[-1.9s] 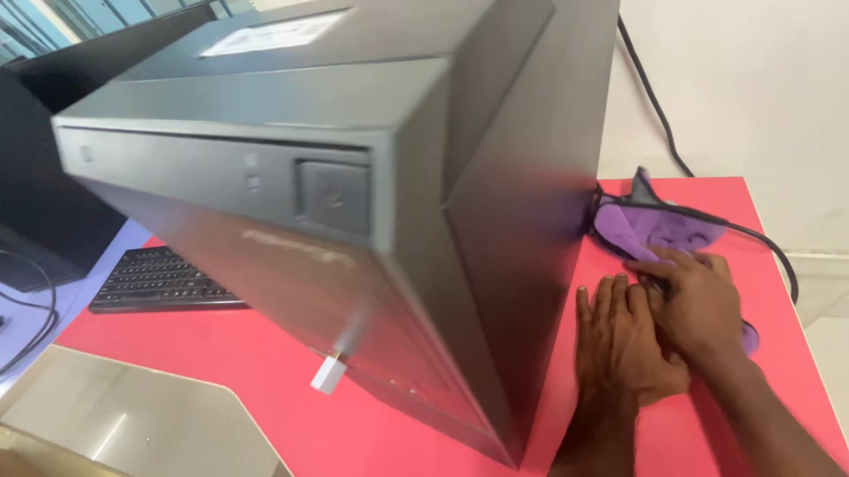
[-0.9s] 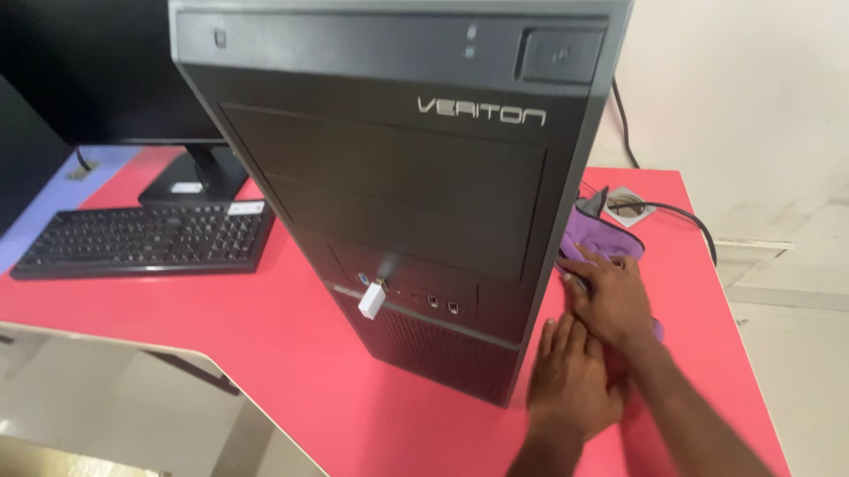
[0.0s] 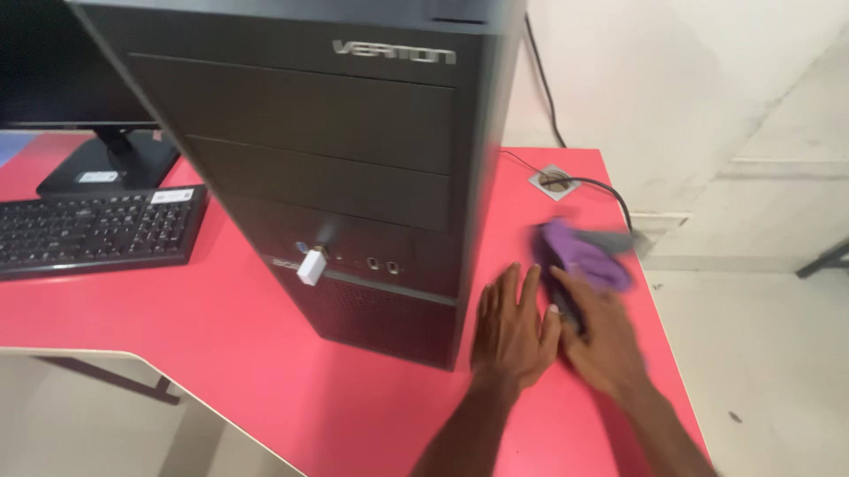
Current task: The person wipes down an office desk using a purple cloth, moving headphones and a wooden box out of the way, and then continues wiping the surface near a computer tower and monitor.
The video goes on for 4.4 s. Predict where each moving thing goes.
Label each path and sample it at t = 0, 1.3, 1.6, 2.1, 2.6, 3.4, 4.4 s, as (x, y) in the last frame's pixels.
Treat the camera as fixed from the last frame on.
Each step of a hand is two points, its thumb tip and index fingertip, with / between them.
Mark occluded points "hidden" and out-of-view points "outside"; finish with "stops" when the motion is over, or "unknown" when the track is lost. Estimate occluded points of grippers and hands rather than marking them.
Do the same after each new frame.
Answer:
purple and grey cloth: (584, 261) (624, 325) (627, 299) (631, 285) (638, 326) (602, 384) (616, 296)
left hand: (553, 310)/(532, 267) (559, 286)/(532, 267) (565, 205)/(556, 200) (665, 371)/(641, 315) (605, 397)/(600, 395) (579, 363)/(569, 341) (553, 264)/(548, 240)
right hand: (568, 309)/(566, 271) (721, 303)/(709, 321) (732, 310)/(733, 333) (732, 322)/(740, 297) (841, 347)/(804, 322) (647, 303)/(647, 287) (675, 269)/(674, 248)

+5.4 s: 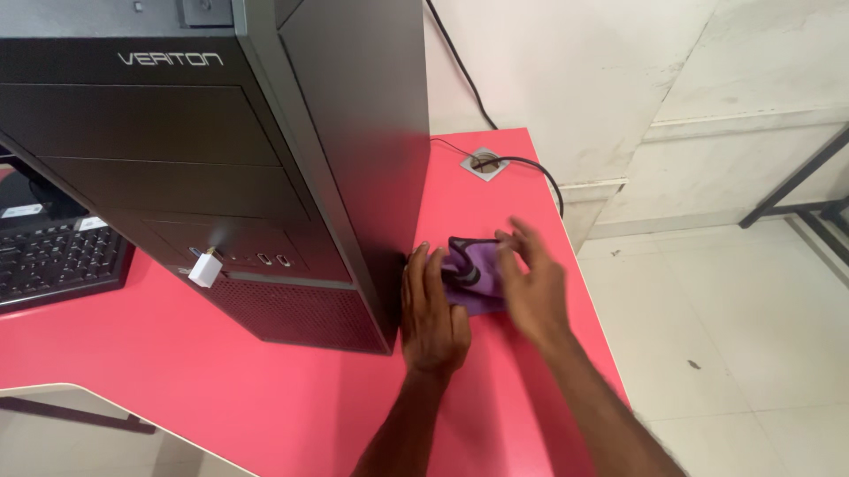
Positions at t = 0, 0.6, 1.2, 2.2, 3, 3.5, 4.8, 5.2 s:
purple and grey cloth: (475, 276) (506, 244) (409, 310) (162, 341) (212, 240) (220, 227) (218, 205) (232, 191)
left hand: (452, 303)/(435, 251) (469, 301)/(460, 264) (450, 352)/(411, 306) (149, 370)/(160, 336) (216, 259)/(221, 231) (214, 244)/(209, 214) (212, 228)/(204, 200) (219, 205)/(192, 170)
right hand: (505, 252)/(507, 226) (506, 257)/(518, 221) (416, 341)/(427, 303) (161, 373)/(179, 330) (214, 279)/(235, 235) (211, 251)/(223, 221) (226, 211)/(235, 189) (251, 206)/(262, 184)

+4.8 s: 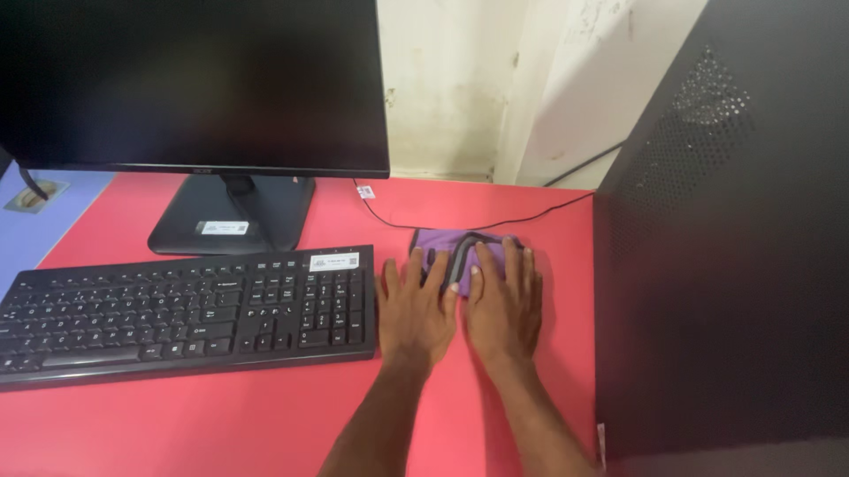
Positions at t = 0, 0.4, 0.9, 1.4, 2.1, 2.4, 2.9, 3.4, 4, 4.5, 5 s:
purple and grey cloth: (462, 260) (473, 244) (456, 211) (425, 204) (512, 194) (409, 202) (510, 209) (528, 233) (532, 221) (527, 179) (452, 195)
left hand: (454, 288)/(440, 251) (464, 261)/(435, 212) (444, 251)/(415, 213) (440, 252)/(408, 215) (431, 246)/(403, 213) (430, 260)/(394, 223) (434, 243)/(406, 213) (439, 239)/(407, 211) (443, 237)/(410, 216) (448, 245)/(408, 229) (440, 246)/(412, 235)
right hand: (473, 270)/(483, 243) (485, 263)/(502, 238) (469, 226)/(480, 203) (439, 220)/(444, 195) (514, 209)/(533, 190) (421, 219)/(426, 194) (519, 226)/(531, 210) (536, 262)/(551, 237) (535, 246)/(551, 222) (540, 194)/(551, 177) (470, 217)/(475, 195)

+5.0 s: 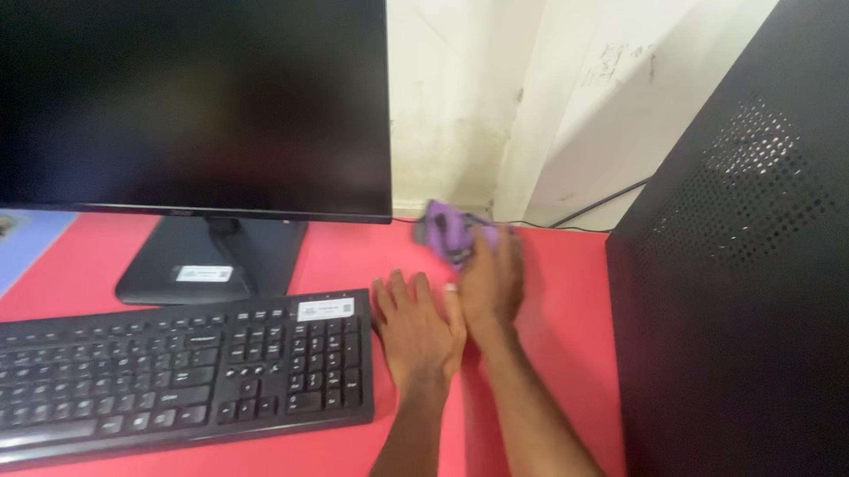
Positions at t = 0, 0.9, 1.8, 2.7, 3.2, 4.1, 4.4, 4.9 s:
purple and grey cloth: (455, 235) (444, 276) (434, 278) (422, 283) (422, 282) (379, 280) (404, 257) (392, 251)
left hand: (447, 292)/(416, 279) (440, 303)/(404, 270) (431, 332)/(394, 286) (419, 326)/(384, 289) (418, 320)/(384, 285) (418, 320)/(408, 279) (390, 311)/(358, 263) (387, 342)/(360, 328)
right hand: (474, 257)/(479, 234) (455, 292)/(471, 262) (434, 289)/(453, 256) (424, 298)/(445, 263) (422, 296)/(443, 263) (418, 285)/(414, 261) (417, 275)/(431, 249) (390, 271)/(405, 240)

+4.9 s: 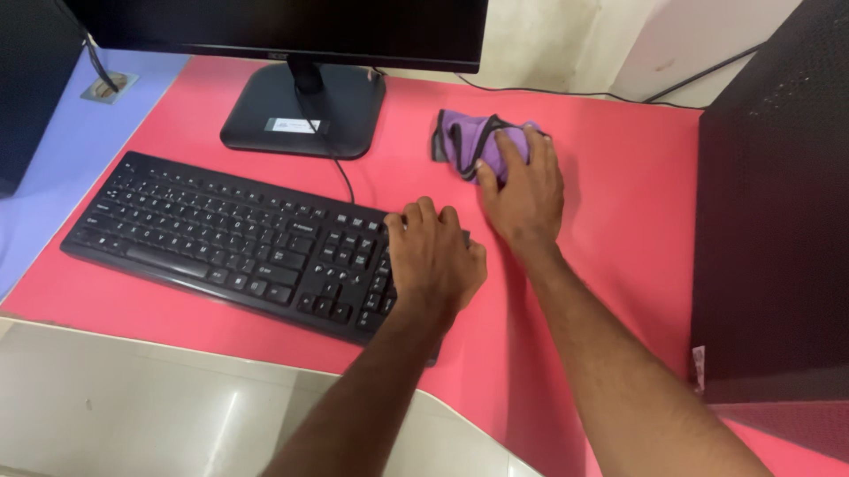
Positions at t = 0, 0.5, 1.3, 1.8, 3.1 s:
purple and grey cloth: (484, 144) (504, 139) (433, 124) (450, 143) (447, 90)
left hand: (473, 243)/(444, 225) (424, 173)/(394, 153) (420, 157)/(398, 130) (413, 157)/(398, 106) (411, 147)/(363, 115)
right hand: (480, 168)/(500, 133) (491, 162)/(519, 134) (438, 140)/(460, 115) (449, 175)/(462, 147) (461, 107)/(470, 91)

